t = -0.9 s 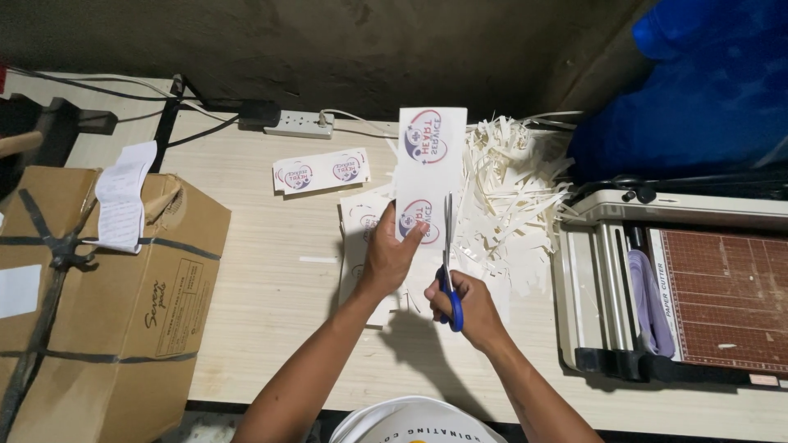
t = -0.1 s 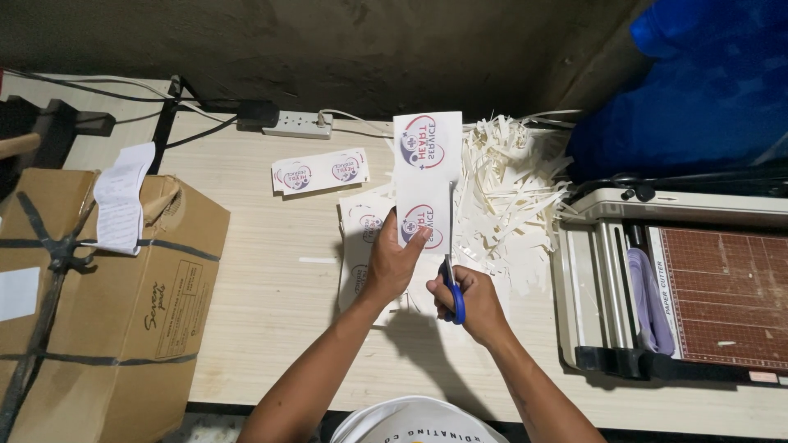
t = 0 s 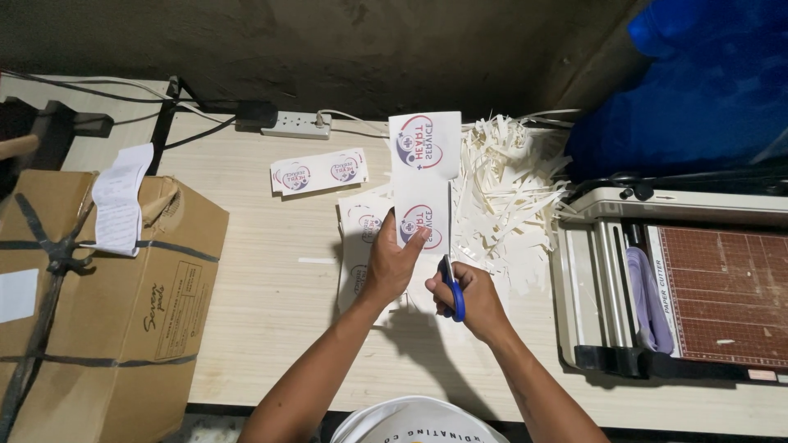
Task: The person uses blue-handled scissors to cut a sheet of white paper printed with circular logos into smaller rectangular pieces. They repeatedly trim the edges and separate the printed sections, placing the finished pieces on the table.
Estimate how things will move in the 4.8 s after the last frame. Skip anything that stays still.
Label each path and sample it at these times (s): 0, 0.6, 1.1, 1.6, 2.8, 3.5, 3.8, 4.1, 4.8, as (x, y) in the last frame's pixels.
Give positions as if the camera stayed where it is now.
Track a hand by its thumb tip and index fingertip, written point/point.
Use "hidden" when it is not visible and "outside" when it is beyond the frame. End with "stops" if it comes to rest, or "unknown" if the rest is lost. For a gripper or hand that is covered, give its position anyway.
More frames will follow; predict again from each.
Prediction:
blue-handled scissors: (451, 262) (459, 242) (460, 241) (472, 228) (484, 239) (458, 274) stops
white paper strip with two logos: (424, 183) (433, 198) (433, 198) (445, 213) (409, 267) (317, 172) (318, 170) (316, 176) (316, 176)
left hand: (428, 230)/(422, 209) (434, 242)/(430, 225) (435, 242)/(432, 225) (444, 255)/(444, 235) (374, 261)/(379, 256) (291, 190)/(292, 187) (296, 189)/(283, 186) (350, 249)/(334, 239) (352, 253)/(345, 248)
right hand: (427, 281)/(435, 289) (434, 264)/(440, 272) (433, 263)/(442, 276) (446, 245)/(444, 250) (461, 266)/(466, 265) (442, 293)/(456, 301) (445, 289)/(453, 299) (439, 292)/(450, 300) (434, 295)/(445, 301)

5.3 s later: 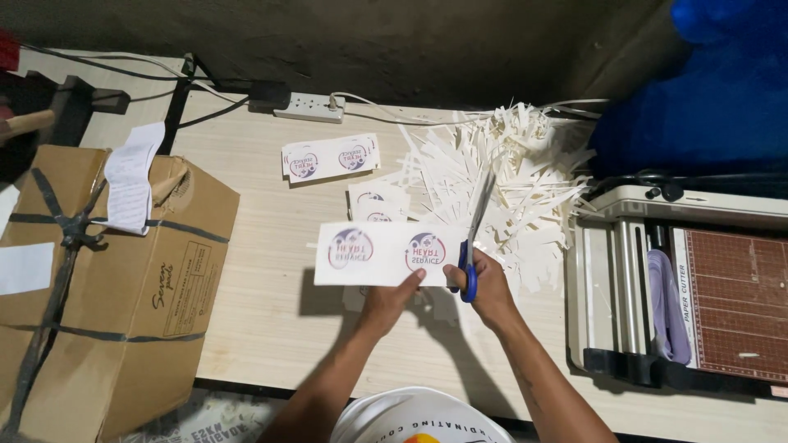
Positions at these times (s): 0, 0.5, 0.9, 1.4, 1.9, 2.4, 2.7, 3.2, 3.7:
blue-handled scissors: (473, 240) (444, 282) (443, 273) (447, 273) (448, 269) (456, 256) (457, 254) (460, 255) (493, 231)
white paper strip with two logos: (387, 253) (362, 220) (366, 219) (368, 216) (371, 216) (383, 226) (383, 226) (385, 224) (442, 209)
left hand: (421, 273)/(419, 262) (411, 228)/(402, 219) (418, 224)/(413, 215) (419, 222)/(414, 213) (421, 222)/(417, 213) (431, 235)/(431, 226) (432, 237)/(433, 230) (432, 235)/(431, 230) (433, 245)/(435, 235)
right hand: (443, 267)/(448, 266) (422, 312)/(430, 302) (423, 299)/(429, 297) (425, 299)/(431, 297) (428, 293)/(435, 302) (433, 281)/(440, 287) (434, 278)/(441, 287) (436, 276)/(445, 285) (459, 258)/(465, 261)

